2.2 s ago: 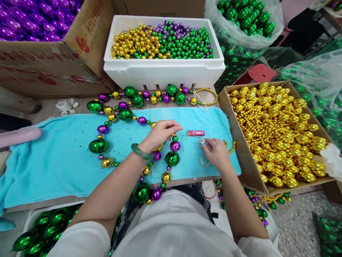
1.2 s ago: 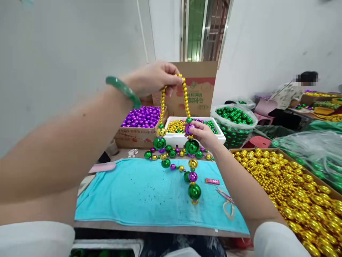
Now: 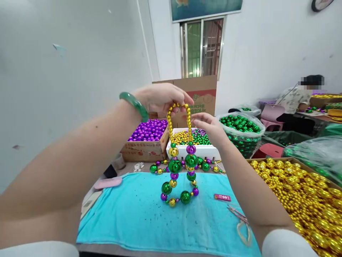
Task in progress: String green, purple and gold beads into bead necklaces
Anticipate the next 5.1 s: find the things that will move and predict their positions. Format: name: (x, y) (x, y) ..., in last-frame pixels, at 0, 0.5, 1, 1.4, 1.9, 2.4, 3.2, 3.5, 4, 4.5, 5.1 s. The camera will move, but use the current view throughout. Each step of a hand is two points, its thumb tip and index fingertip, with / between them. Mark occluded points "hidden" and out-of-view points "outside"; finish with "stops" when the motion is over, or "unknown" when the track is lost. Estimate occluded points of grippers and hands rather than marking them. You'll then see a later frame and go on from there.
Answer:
green, purple and gold bead necklace: (181, 163) (178, 171) (179, 173) (173, 161) (167, 137) (175, 178) stops
left hand: (184, 105)/(193, 106) (180, 124)/(187, 125) (180, 123)/(185, 121) (178, 103)/(182, 103) (156, 67)/(165, 70) (160, 155)/(163, 160) (196, 198)/(196, 200) (197, 190)/(195, 192) (198, 196)/(199, 198) (201, 197)/(202, 195) (193, 198)/(194, 196)
right hand: (193, 122)/(192, 119) (181, 133)/(181, 129) (184, 130)/(184, 128) (178, 146)/(179, 137) (174, 120)/(175, 119) (198, 176)/(194, 173) (203, 184)/(199, 184) (193, 191)/(195, 190) (204, 191)/(206, 194) (200, 185)/(201, 188) (194, 206)/(196, 202)

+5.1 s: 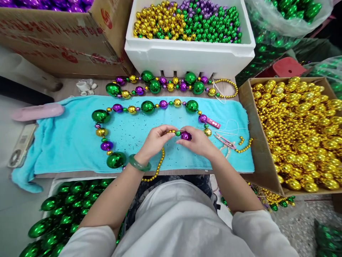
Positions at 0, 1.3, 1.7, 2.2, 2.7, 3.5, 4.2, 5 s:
long needle with white thread: hidden (225, 131) (206, 102) (195, 111) (226, 93) (291, 76) (256, 97) (184, 114)
short strand of small gold beads: (245, 148) (245, 148) (247, 137) (218, 139) (231, 144) stops
left hand: (176, 134)/(178, 130) (175, 131)/(172, 124) (180, 136)/(177, 126) (178, 131)/(174, 124) (180, 132)/(175, 126) (178, 135)/(175, 126) (170, 125)/(166, 116) (177, 139)/(178, 122)
right hand: (177, 141)/(179, 135) (234, 131)/(231, 133) (211, 124)/(208, 121) (203, 125)/(202, 125) (235, 105)/(229, 108) (315, 70)/(293, 76) (266, 105)/(258, 107) (182, 133)/(187, 135)

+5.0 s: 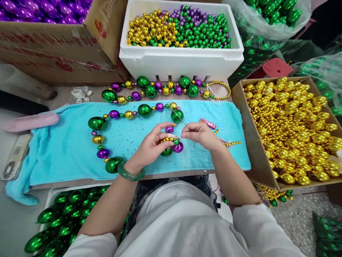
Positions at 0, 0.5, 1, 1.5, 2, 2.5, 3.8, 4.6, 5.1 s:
long needle with white thread: (180, 118) (189, 106) (188, 109) (180, 141) (179, 146) stops
left hand: (174, 142)/(174, 126) (181, 144)/(181, 140) (178, 143)/(179, 138) (172, 136)/(171, 130) stops
right hand: (179, 136)/(183, 138) (183, 130)/(186, 133) (187, 127)/(185, 131) (193, 161)/(184, 157) (190, 163)/(180, 161) (190, 164)/(180, 161) (186, 162)/(178, 160) stops

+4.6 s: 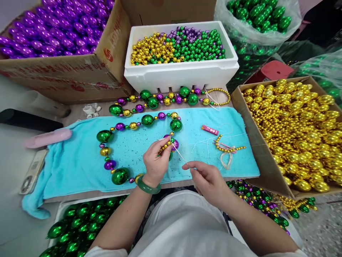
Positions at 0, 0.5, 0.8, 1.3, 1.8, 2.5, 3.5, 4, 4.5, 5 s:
long needle with white thread: (178, 152) (179, 153) (179, 152) (186, 155) (182, 133) (184, 131) (188, 147) (185, 144) (179, 132) (185, 130)
left hand: (171, 144)/(170, 137) (172, 144)/(171, 138) (174, 144)/(172, 138) (177, 145)/(175, 138) (178, 148)/(180, 142) (178, 148)/(180, 144) (176, 146)/(177, 142) (179, 147)/(179, 144) (178, 144)/(179, 141) (186, 151)/(184, 147)
right hand: (190, 170)/(181, 170) (189, 171)/(179, 170) (188, 172)/(178, 166) (198, 167)/(191, 170) (180, 143)/(181, 145) (181, 144)/(185, 147) (198, 156)/(191, 151) (182, 151)/(181, 139) (180, 147)/(179, 142) (186, 141)/(185, 145)

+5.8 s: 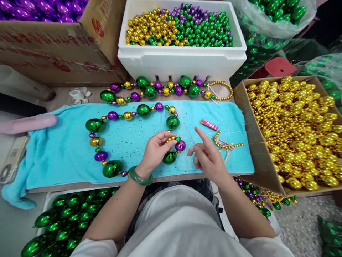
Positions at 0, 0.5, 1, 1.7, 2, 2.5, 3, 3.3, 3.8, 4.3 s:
long needle with white thread: (190, 134) (229, 118) (247, 132) (278, 156) (201, 130) (187, 134) (195, 135) (200, 135) (206, 136) (194, 144)
left hand: (179, 141)/(175, 138) (178, 140)/(175, 135) (176, 146)/(174, 140) (176, 140)/(174, 135) (177, 141)/(176, 138) (181, 147)/(180, 142) (185, 146)/(183, 144) (182, 143)/(181, 139) (177, 143)/(178, 138) (176, 142)/(176, 136)
right hand: (196, 147)/(191, 136) (222, 132)/(217, 129) (193, 139)/(189, 132) (286, 124)/(288, 120) (200, 144)/(196, 140) (180, 141)/(184, 143) (181, 136)/(182, 140) (188, 129)/(186, 128) (206, 132)/(201, 129) (197, 141)/(201, 142)

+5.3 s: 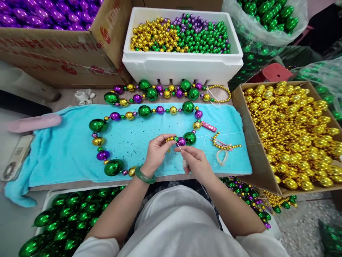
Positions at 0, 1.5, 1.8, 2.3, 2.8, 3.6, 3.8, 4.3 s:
long needle with white thread: (179, 146) (179, 144) (179, 145) (181, 143) (172, 132) (183, 139) (175, 130) hidden
left hand: (176, 141)/(175, 136) (176, 141)/(176, 136) (177, 140)/(176, 135) (177, 140)/(176, 135) (178, 144)/(177, 139) (182, 147)/(181, 144) (179, 143)/(179, 146) (176, 141)/(175, 143)
right hand: (181, 150)/(173, 150) (180, 149)/(171, 148) (180, 149)/(171, 148) (183, 149)/(174, 150) (177, 140)/(175, 139) (180, 134)/(182, 138) (178, 136)/(179, 140) (175, 140)/(179, 137)

